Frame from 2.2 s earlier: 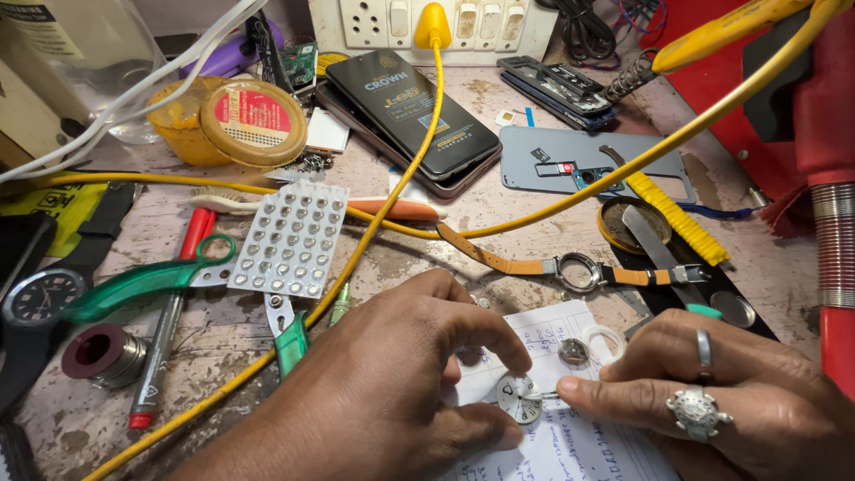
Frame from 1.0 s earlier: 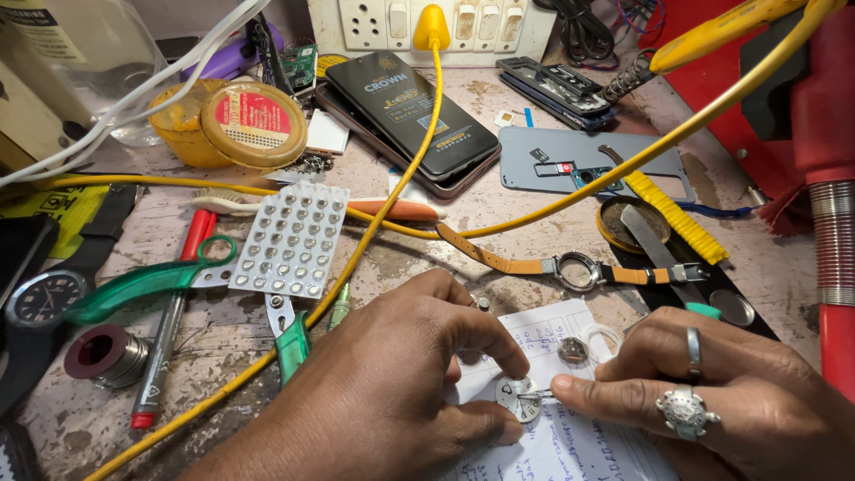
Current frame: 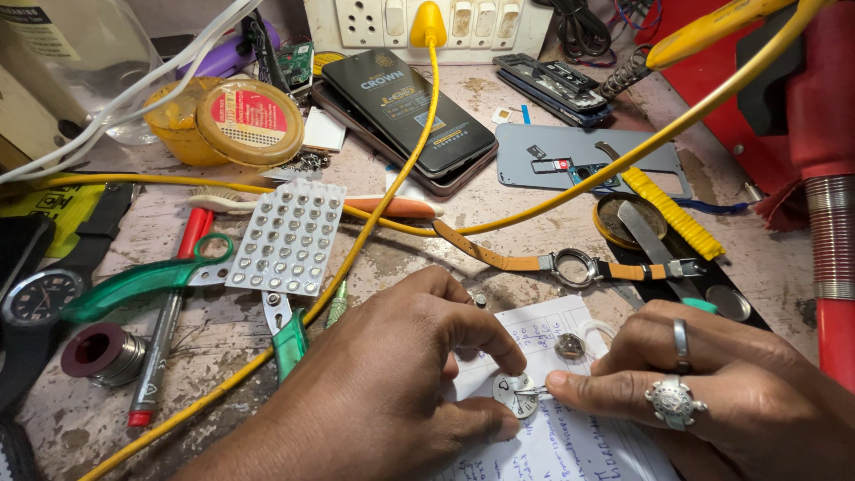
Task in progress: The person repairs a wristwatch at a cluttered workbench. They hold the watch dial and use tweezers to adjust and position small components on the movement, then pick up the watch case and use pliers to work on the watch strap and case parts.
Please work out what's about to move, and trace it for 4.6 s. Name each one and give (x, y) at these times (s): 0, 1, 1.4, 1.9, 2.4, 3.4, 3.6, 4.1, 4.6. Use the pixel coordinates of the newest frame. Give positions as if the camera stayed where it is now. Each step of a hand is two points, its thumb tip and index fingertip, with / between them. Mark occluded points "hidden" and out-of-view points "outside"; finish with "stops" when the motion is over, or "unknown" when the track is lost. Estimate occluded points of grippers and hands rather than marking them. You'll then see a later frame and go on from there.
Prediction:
metal tweezers: (564, 389) (565, 383) (567, 389) (568, 391) (566, 387) (565, 395) (564, 391) (598, 353) (624, 404)
left hand: (512, 438)/(509, 376) (514, 433)/(507, 373) (515, 437)/(508, 372) (513, 437)/(507, 371) (514, 439)/(511, 369) (518, 441)/(510, 371) (517, 441)/(508, 375) (514, 437)/(506, 376) (518, 415)/(504, 380)
right hand: (623, 416)/(557, 386) (632, 393)/(557, 378) (620, 425)/(565, 387) (623, 420)/(562, 388) (614, 417)/(562, 386) (631, 438)/(558, 392) (635, 435)/(557, 390) (621, 368)/(580, 331) (597, 407)/(571, 365)

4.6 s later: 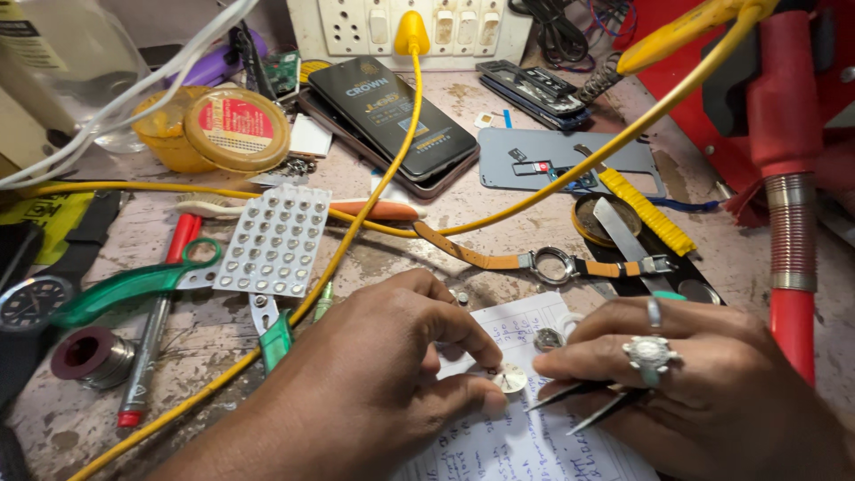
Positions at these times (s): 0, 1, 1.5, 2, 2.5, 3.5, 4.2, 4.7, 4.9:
round white watch dial: (508, 379) (506, 388) (502, 388) (503, 391) (503, 391) (501, 399) stops
metal tweezers: (601, 398) (578, 405) (574, 404) (570, 401) (570, 398) (576, 406) (621, 284) (631, 353) (581, 382)
left hand: (499, 410)/(487, 378) (473, 418)/(472, 389) (465, 413)/(470, 389) (453, 410)/(470, 397) (452, 414)/(466, 398) (474, 431)/(473, 382) (480, 436)/(478, 377) (472, 433)/(498, 379) (475, 433)/(505, 391)
right hand: (577, 402)/(551, 362) (555, 408)/(535, 380) (550, 410)/(532, 381) (547, 410)/(532, 382) (547, 411)/(533, 382) (549, 414)/(537, 379) (636, 295)/(592, 242) (594, 372)/(564, 331) (588, 398)/(555, 364)

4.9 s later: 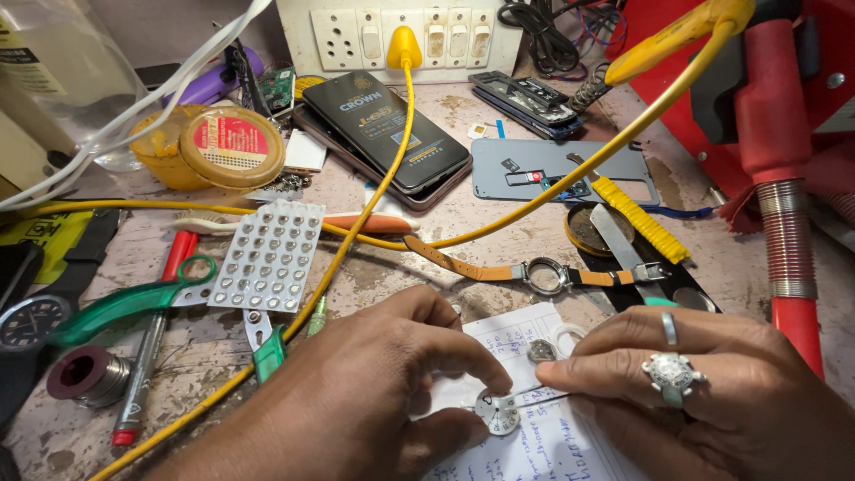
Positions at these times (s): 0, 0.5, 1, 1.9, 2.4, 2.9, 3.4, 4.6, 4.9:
metal tweezers: (574, 391) (617, 351) (611, 292) (681, 216) (641, 251) (657, 260) (655, 288) (547, 393) (546, 392)
left hand: (468, 444)/(499, 402) (473, 444)/(486, 405) (527, 466)/(476, 374) (482, 372)/(467, 361) (474, 368)/(464, 355) (476, 370)/(467, 354) (497, 358)/(492, 357) (473, 343)/(460, 373) (472, 344)/(460, 376)
right hand: (583, 409)/(549, 373) (606, 367)/(578, 333) (629, 325)/(596, 300) (610, 269)/(595, 242) (577, 288)/(572, 270) (590, 295)/(581, 282) (605, 340)/(584, 317) (595, 463)/(555, 419) (603, 471)/(561, 423)

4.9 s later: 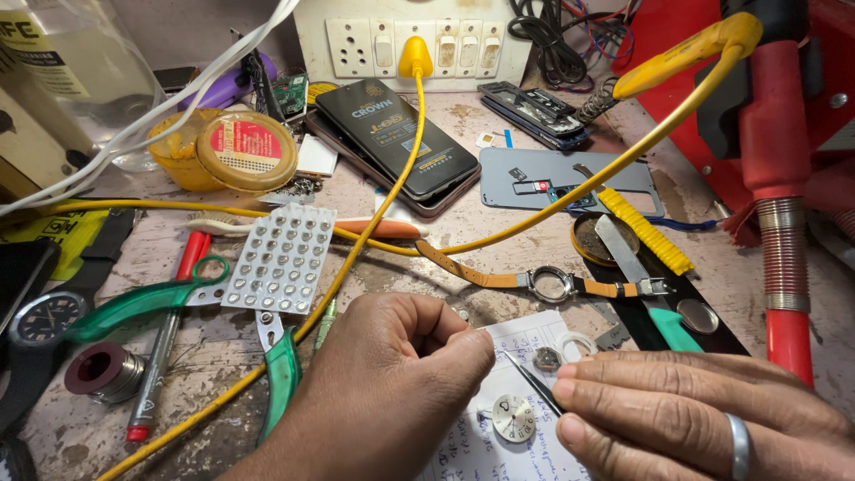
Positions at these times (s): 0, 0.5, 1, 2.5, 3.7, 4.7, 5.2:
metal tweezers: (550, 398) (555, 396) (559, 388) (561, 396) (585, 402) (623, 418) (682, 368)
left hand: (477, 349)/(464, 380) (479, 347)/(465, 376) (484, 345)/(477, 362) (483, 346)/(477, 374) (477, 343)/(471, 368) (487, 346)/(478, 359) (491, 353)/(483, 345)
right hand: (606, 476)/(565, 429) (599, 469)/(569, 410) (586, 450)/(564, 394) (596, 469)/(559, 405) (580, 416)/(565, 378) (587, 406)/(569, 376) (603, 390)/(595, 354)

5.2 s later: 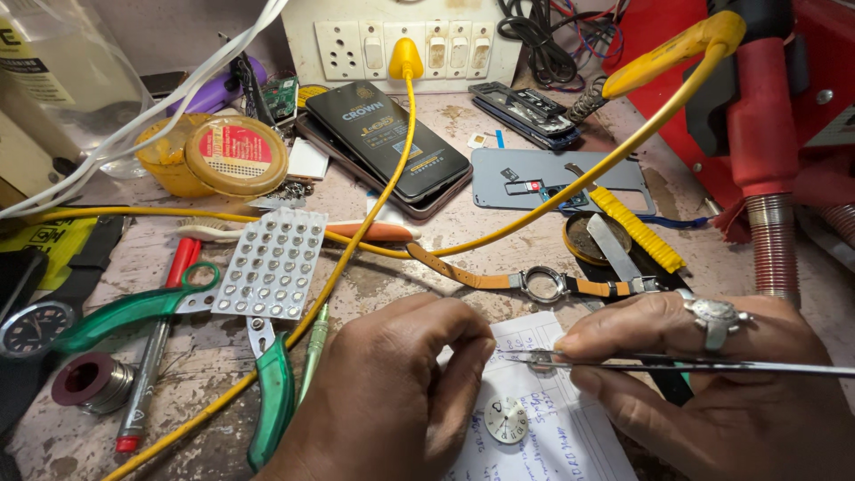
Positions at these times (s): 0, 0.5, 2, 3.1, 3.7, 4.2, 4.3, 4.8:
round white watch dial: (506, 420) (506, 420) (501, 402) (500, 387) (500, 387) (500, 387) (500, 387) (509, 380)
metal tweezers: (675, 365) (676, 373) (560, 427) (568, 413) (597, 406) (594, 408) (594, 408) (589, 414)
left hand: (485, 353)/(477, 346) (489, 351)/(478, 349) (498, 455)/(496, 363) (501, 447)/(492, 367) (516, 414)/(508, 348) (511, 420)/(507, 308) (515, 413)/(507, 310) (513, 411)/(492, 366)
right hand: (597, 388)/(588, 352) (581, 388)/(585, 353) outside/(566, 443) outside/(577, 425) (599, 431)/(603, 395) (628, 465)/(602, 405) (629, 470)/(602, 405) (630, 474)/(595, 411)

